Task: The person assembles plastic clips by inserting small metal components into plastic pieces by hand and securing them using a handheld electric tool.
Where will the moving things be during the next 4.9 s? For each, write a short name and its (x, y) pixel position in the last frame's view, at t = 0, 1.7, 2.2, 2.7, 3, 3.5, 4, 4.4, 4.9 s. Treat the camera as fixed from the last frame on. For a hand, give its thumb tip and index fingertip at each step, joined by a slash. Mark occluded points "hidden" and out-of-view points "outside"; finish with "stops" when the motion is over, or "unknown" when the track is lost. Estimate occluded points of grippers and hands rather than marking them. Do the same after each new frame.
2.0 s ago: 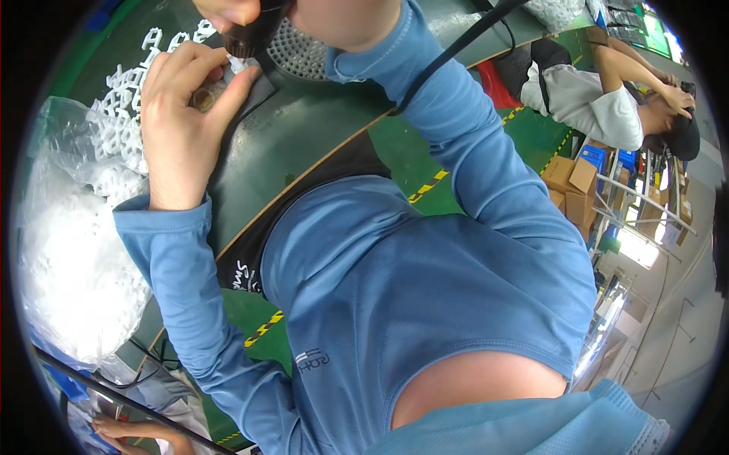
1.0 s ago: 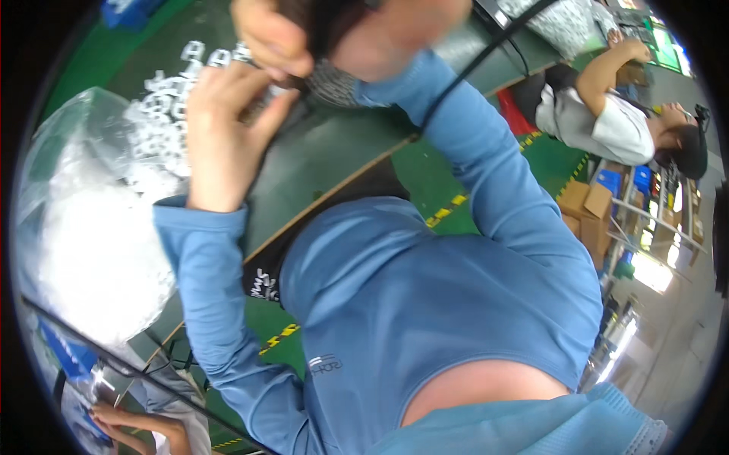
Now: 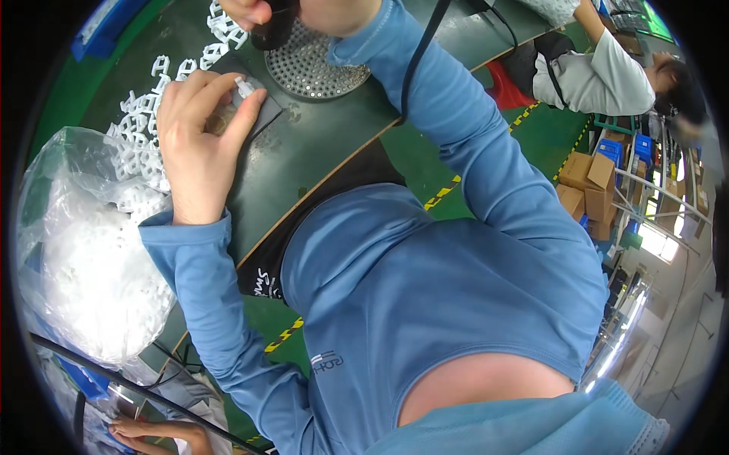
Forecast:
black corded electric screwdriver: (277, 20) (238, 67) (248, 54) (254, 54) (244, 65) (219, 90) (213, 101) (207, 97) (196, 96)
left hand: (257, 97)/(237, 81) (261, 93)/(234, 84) (244, 92)/(229, 86) (241, 91)/(231, 89) (246, 95)/(230, 85) (262, 93)/(233, 85) (259, 87)/(224, 101) (258, 89)/(237, 82) (261, 89)/(232, 90)

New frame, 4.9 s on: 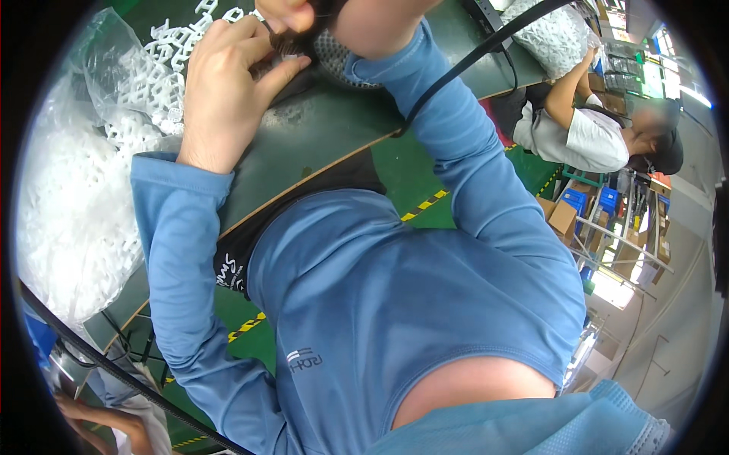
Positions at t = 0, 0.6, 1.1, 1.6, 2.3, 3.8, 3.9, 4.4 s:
black corded electric screwdriver: (319, 16) outside outside outside outside outside hidden hidden
small white plastic cap: hidden hidden hidden hidden hidden outside (361, 10) (295, 52)
left hand: (298, 62)/(270, 52) outside outside outside outside (185, 2)/outside (188, 1)/outside (184, 6)/outside

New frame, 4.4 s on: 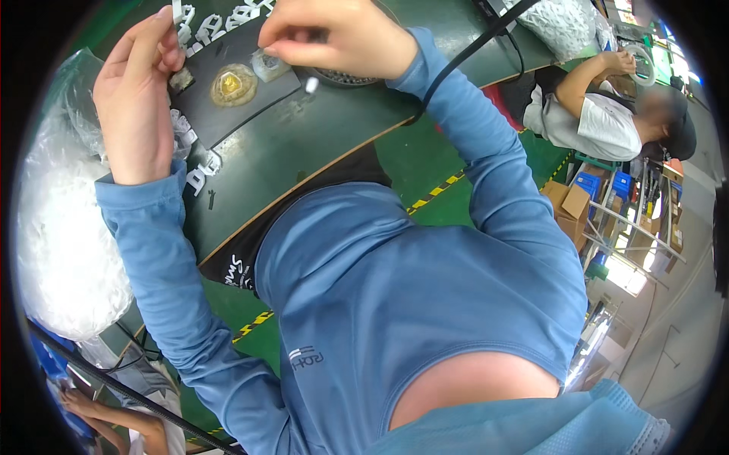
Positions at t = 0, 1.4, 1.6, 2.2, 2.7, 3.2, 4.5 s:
white plastic clip: (178, 11) (191, 10) (185, 17) (190, 22) (217, 15) (252, 13) (269, 54)
small white plastic cap: (270, 55) (271, 60) (270, 62) (265, 68) (268, 61) (270, 11) (270, 60)
left hand: (153, 27)/(170, 15) (166, 20)/(183, 15) (162, 26)/(176, 21) (164, 29)/(179, 23) (201, 18)/(206, 14) (250, 31)/(239, 3) (200, 19)/(212, 18)
right hand: (271, 45)/(266, 40) (279, 54)/(274, 43) (299, 57)/(288, 45) (303, 57)/(276, 47) (290, 62)/(262, 31) (265, 15)/outside (272, 73)/(266, 48)

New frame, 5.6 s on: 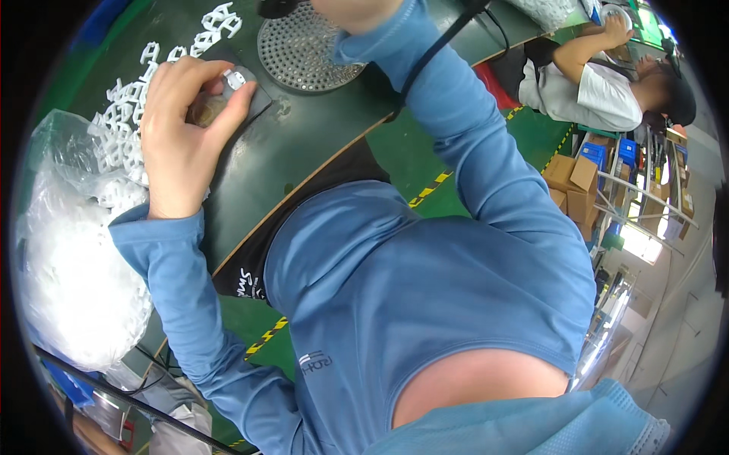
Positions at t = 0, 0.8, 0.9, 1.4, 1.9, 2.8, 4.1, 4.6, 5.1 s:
black corded electric screwdriver: (279, 7) (271, 19) (271, 20) (262, 28) (240, 59) (245, 53) (291, 25) (218, 78) (253, 50)
left hand: (244, 87)/(228, 69) (244, 85)/(228, 68) (245, 85)/(229, 67) (248, 84)/(231, 64) (246, 85)/(222, 76) (249, 81)/(225, 72) (252, 82)/(233, 66) (248, 77)/(210, 80) (246, 91)/(230, 65)

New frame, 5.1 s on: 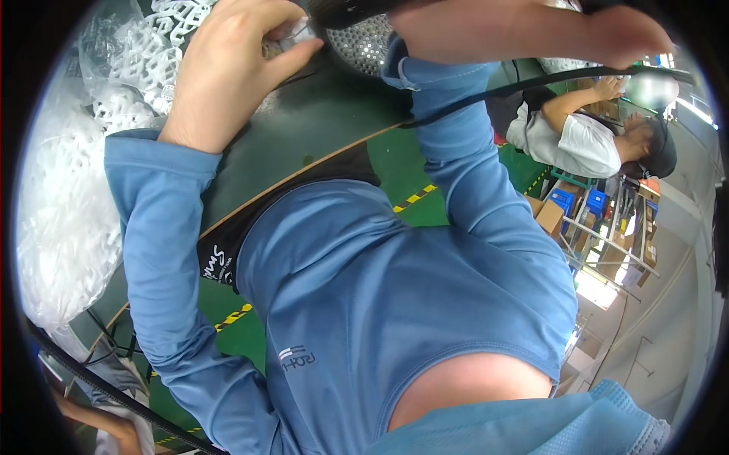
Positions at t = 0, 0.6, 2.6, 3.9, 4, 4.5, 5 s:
black corded electric screwdriver: (351, 10) (374, 2) (325, 16) outside outside outside outside
white plastic clip: (301, 31) (310, 36) hidden outside outside hidden hidden
left hand: (296, 52)/(295, 20) (297, 28)/(301, 12) (309, 40)/(305, 18) outside outside unknown

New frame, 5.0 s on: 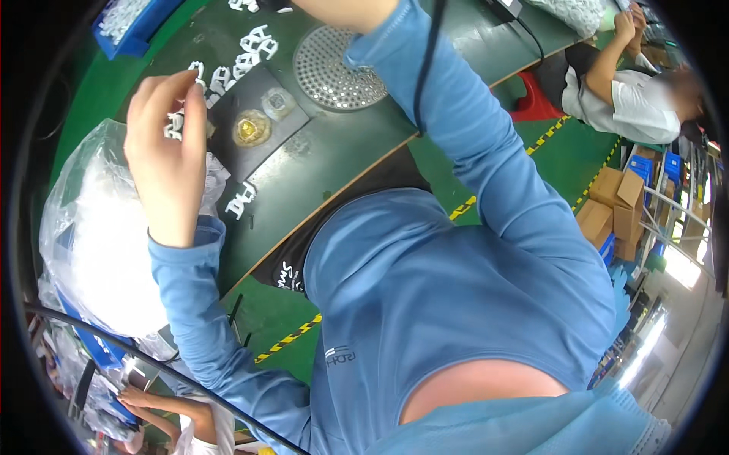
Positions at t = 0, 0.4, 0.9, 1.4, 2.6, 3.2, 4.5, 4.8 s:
black corded electric screwdriver: (273, 5) (261, 36) stops
small white plastic cap: hidden hidden hidden hidden (261, 113) (268, 106) (244, 113) (242, 93)
white plastic clip: hidden hidden hidden hidden hidden (180, 67) hidden (238, 85)
left hand: (192, 81)/(189, 65) (187, 76)/(179, 62) outside (269, 418)/(281, 411) (284, 304)/(303, 284) (168, 65)/(172, 52) (227, 102)/(233, 90) (221, 101)/(233, 84)

